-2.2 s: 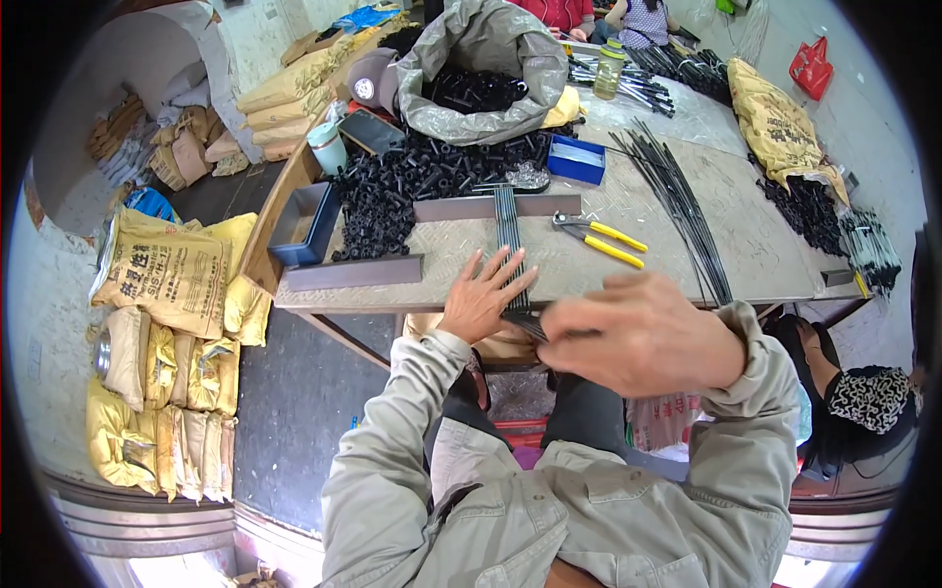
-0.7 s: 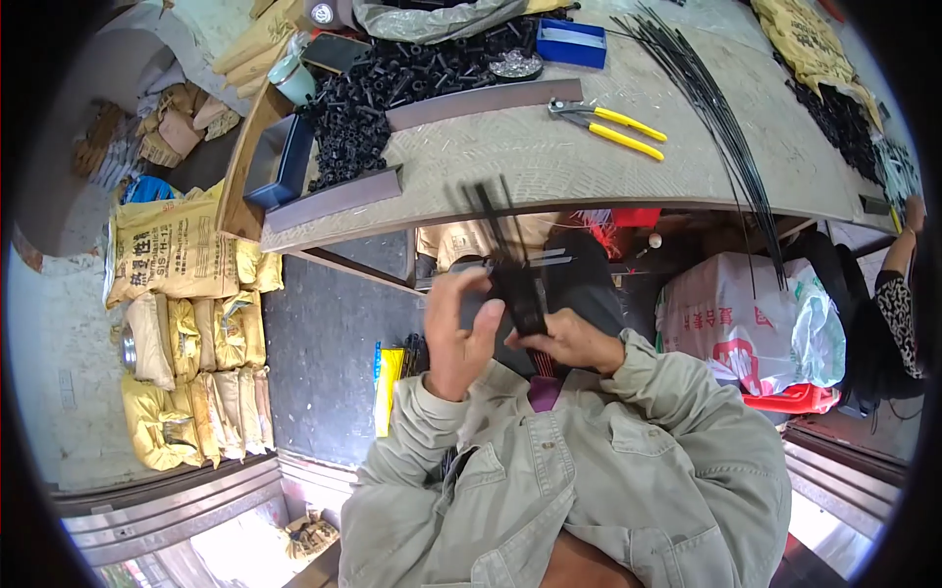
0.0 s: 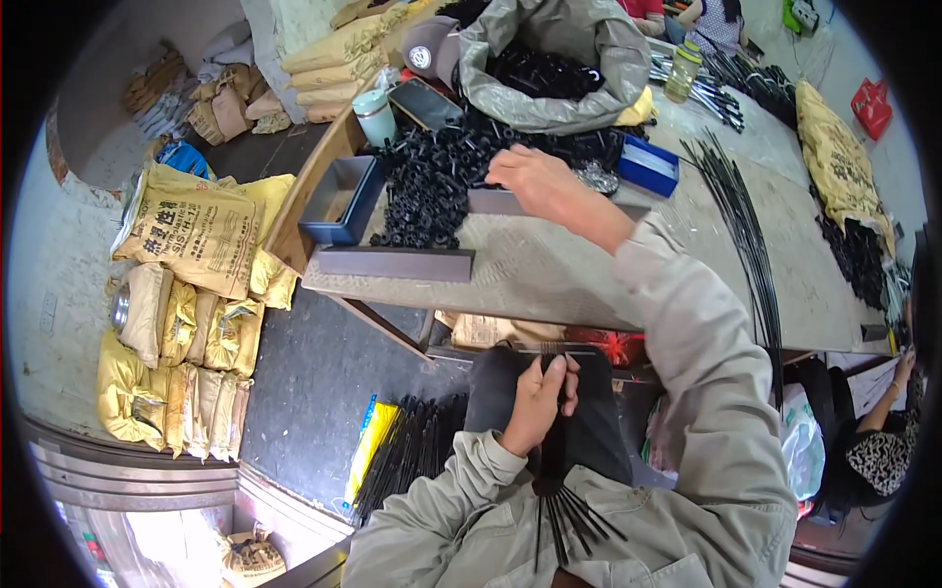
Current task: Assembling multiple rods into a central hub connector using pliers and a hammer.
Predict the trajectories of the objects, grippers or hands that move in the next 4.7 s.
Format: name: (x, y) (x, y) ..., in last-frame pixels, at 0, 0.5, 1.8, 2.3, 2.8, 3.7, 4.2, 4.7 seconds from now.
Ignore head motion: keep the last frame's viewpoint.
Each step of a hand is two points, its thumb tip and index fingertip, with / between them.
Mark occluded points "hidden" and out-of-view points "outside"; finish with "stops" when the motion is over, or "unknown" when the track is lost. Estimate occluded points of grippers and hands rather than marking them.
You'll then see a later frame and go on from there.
bundle of black rods threaded on wire: (553, 448) (540, 440) (569, 457) (577, 465) (579, 468) (577, 462) stops
black plastic hub connector: hidden hidden (611, 320) (588, 358) (583, 364) (577, 374) (562, 358) (559, 367)
black plastic hub connector: hidden hidden (637, 312) (610, 325) (597, 329) (592, 335) (623, 384) (615, 383)
left hand: (559, 361)/(572, 371) (557, 356)/(570, 367) (565, 359)/(577, 365) (581, 395)/(574, 379) (585, 408)/(574, 377) (583, 395)/(570, 380) (568, 387)/(560, 366) (565, 390)/(552, 368)
right hand: (502, 194)/(495, 190) (483, 150)/(481, 138) (614, 316)/(603, 303) (587, 335)/(580, 334) (575, 347)/(580, 345) (569, 360)/(579, 354) (639, 353)/(608, 336) (586, 390)/(589, 360)

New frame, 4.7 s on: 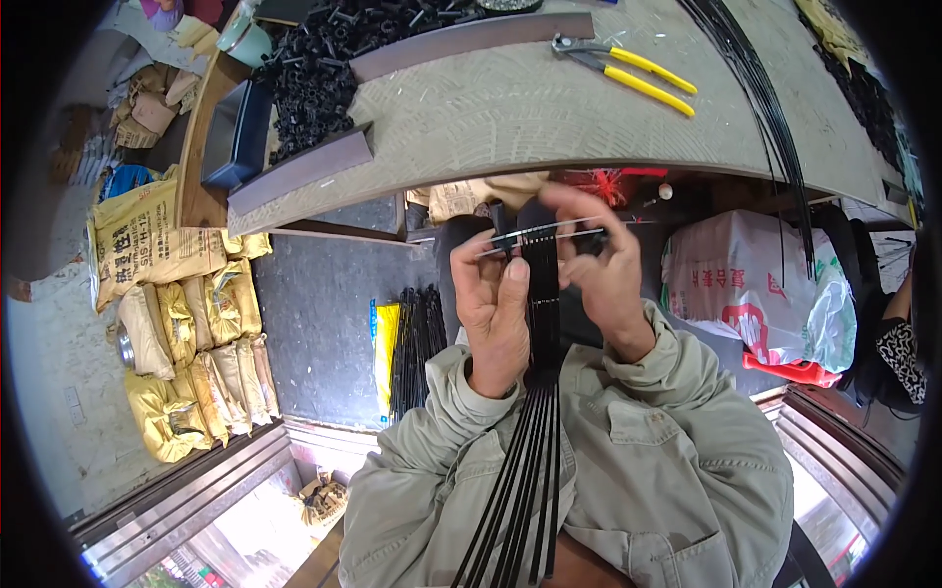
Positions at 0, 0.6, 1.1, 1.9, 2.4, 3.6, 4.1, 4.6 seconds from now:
bundle of black rods threaded on wire: (545, 360) (549, 373) (543, 382) (540, 383) (542, 385) (528, 379) stops
black plastic hub connector: (505, 232) (495, 242) (490, 245) (474, 257) (459, 262) (515, 194) (503, 196) (503, 196)
black plastic hub connector: (590, 241) (570, 267) (553, 288) (555, 289) (543, 285) hidden hidden hidden
left hand: (519, 261)/(497, 235) (502, 268)/(481, 252) (494, 265)/(491, 245) (476, 282)/(471, 257) (453, 293)/(457, 265) (519, 262)/(519, 237) (517, 255)/(511, 219) (515, 258)/(505, 223)
right hand: (552, 255)/(547, 214) (519, 274)/(518, 267) (507, 280)/(512, 254) (509, 288)/(503, 276) (495, 294)/(493, 283) (504, 205)/(481, 170) (498, 204)/(488, 155) (510, 203)/(467, 154)

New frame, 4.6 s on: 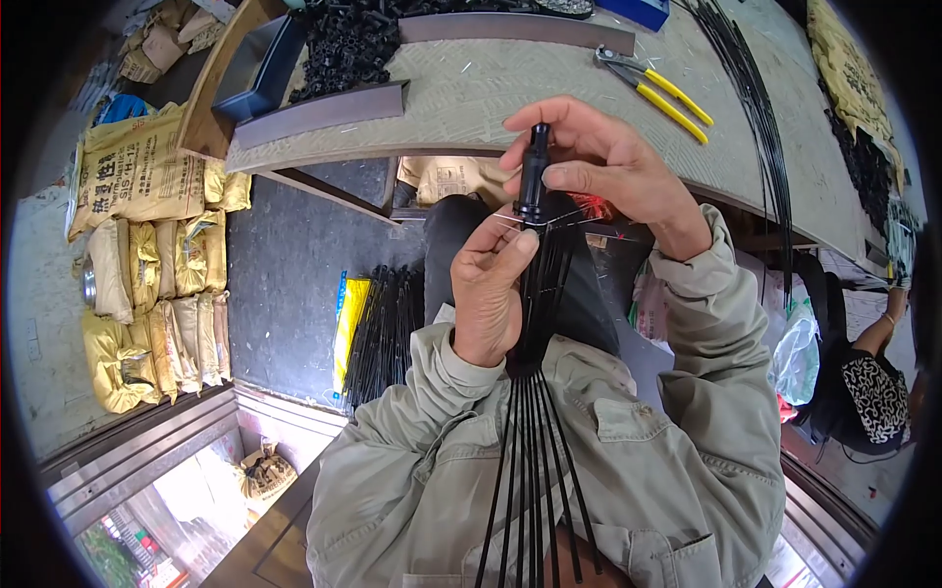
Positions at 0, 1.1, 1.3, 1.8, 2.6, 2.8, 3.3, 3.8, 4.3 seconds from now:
bundle of black rods threaded on wire: (525, 360) (526, 365) (525, 366) (524, 362) (522, 367) (525, 365) (540, 354) stops
black plastic hub connector: (534, 173) (526, 181) (525, 179) (532, 187) (526, 188) (509, 182) (437, 195) (435, 199) (441, 208)
left hand: (531, 235)/(524, 202) (527, 239)/(521, 207) (524, 245)/(517, 206) (530, 251)/(506, 204) (520, 251)/(514, 213) (503, 247)/(506, 210) (444, 251)/(460, 212) (445, 252)/(458, 206) (436, 256)/(462, 212)
right hand: (549, 178)/(513, 126) (545, 185)/(509, 133) (545, 189)/(506, 134) (550, 189)/(519, 136) (530, 217)/(512, 128) (529, 241)/(566, 133) (490, 252)/(484, 246) (486, 268)/(482, 246) (487, 262)/(466, 257)

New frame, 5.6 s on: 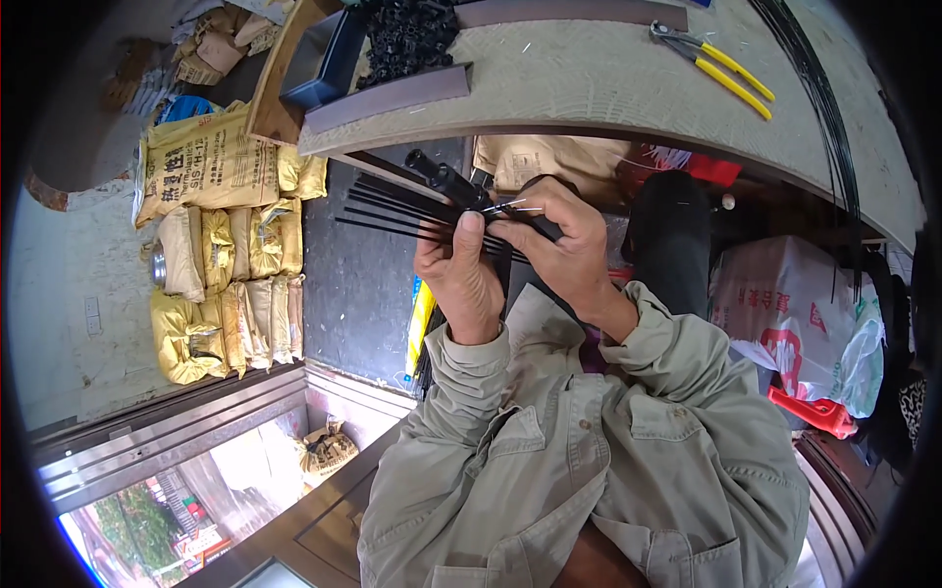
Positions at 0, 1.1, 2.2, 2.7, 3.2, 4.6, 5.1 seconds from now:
bundle of black rods threaded on wire: (449, 228) (458, 236) (448, 236) (441, 229) (438, 249) (470, 253) (529, 214)
black plastic hub connector: (449, 181) (439, 190) (444, 204) (444, 201) (441, 224) (494, 236) (553, 213)
yellow-handled pliers: (712, 62) (712, 62) (712, 62) (712, 62) (712, 62) (712, 62) (682, 50)
left hand: (473, 214)/(458, 193) (454, 222)/(461, 202) (464, 234)/(470, 204) (447, 232)/(464, 206) (441, 245)/(480, 217) (542, 236)/(522, 216) (577, 225)/(569, 208)
right hand: (502, 228)/(512, 212) (501, 237)/(507, 220) (498, 237)/(515, 220) (498, 245)/(509, 228) (498, 254)/(499, 237) (539, 247)/(540, 222) (699, 70)/(712, 59)

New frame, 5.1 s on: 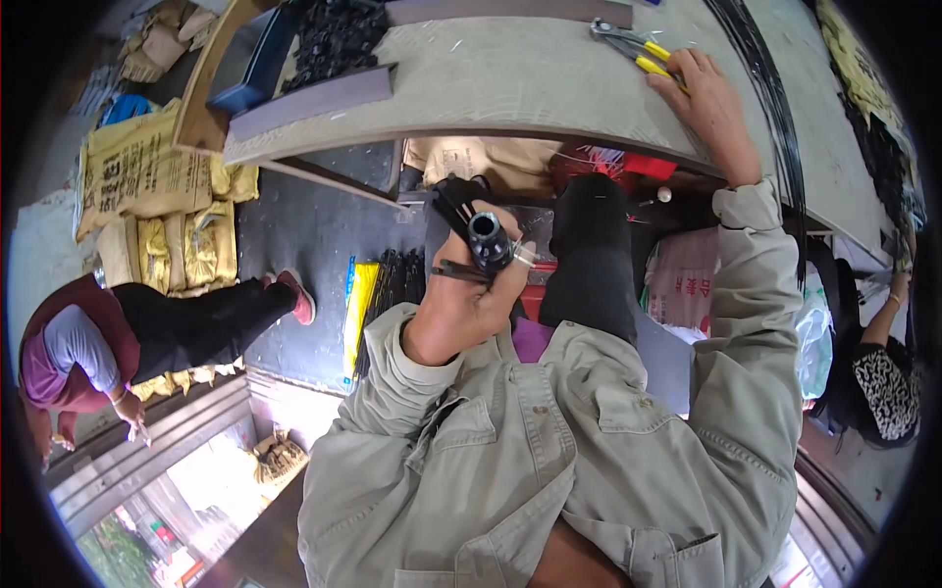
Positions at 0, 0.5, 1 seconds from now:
bundle of black rods threaded on wire: (462, 243) (448, 306) (486, 331)
black plastic hub connector: (489, 241) (474, 297) (512, 320)
yellow-handled pliers: (645, 54) (578, 255) (588, 222)
left hand: (516, 252)/(507, 236) (507, 293)/(492, 281) (513, 318)/(519, 287)
right hand: (661, 76)/(677, 66) (627, 230)/(595, 198) (615, 180)/(588, 160)

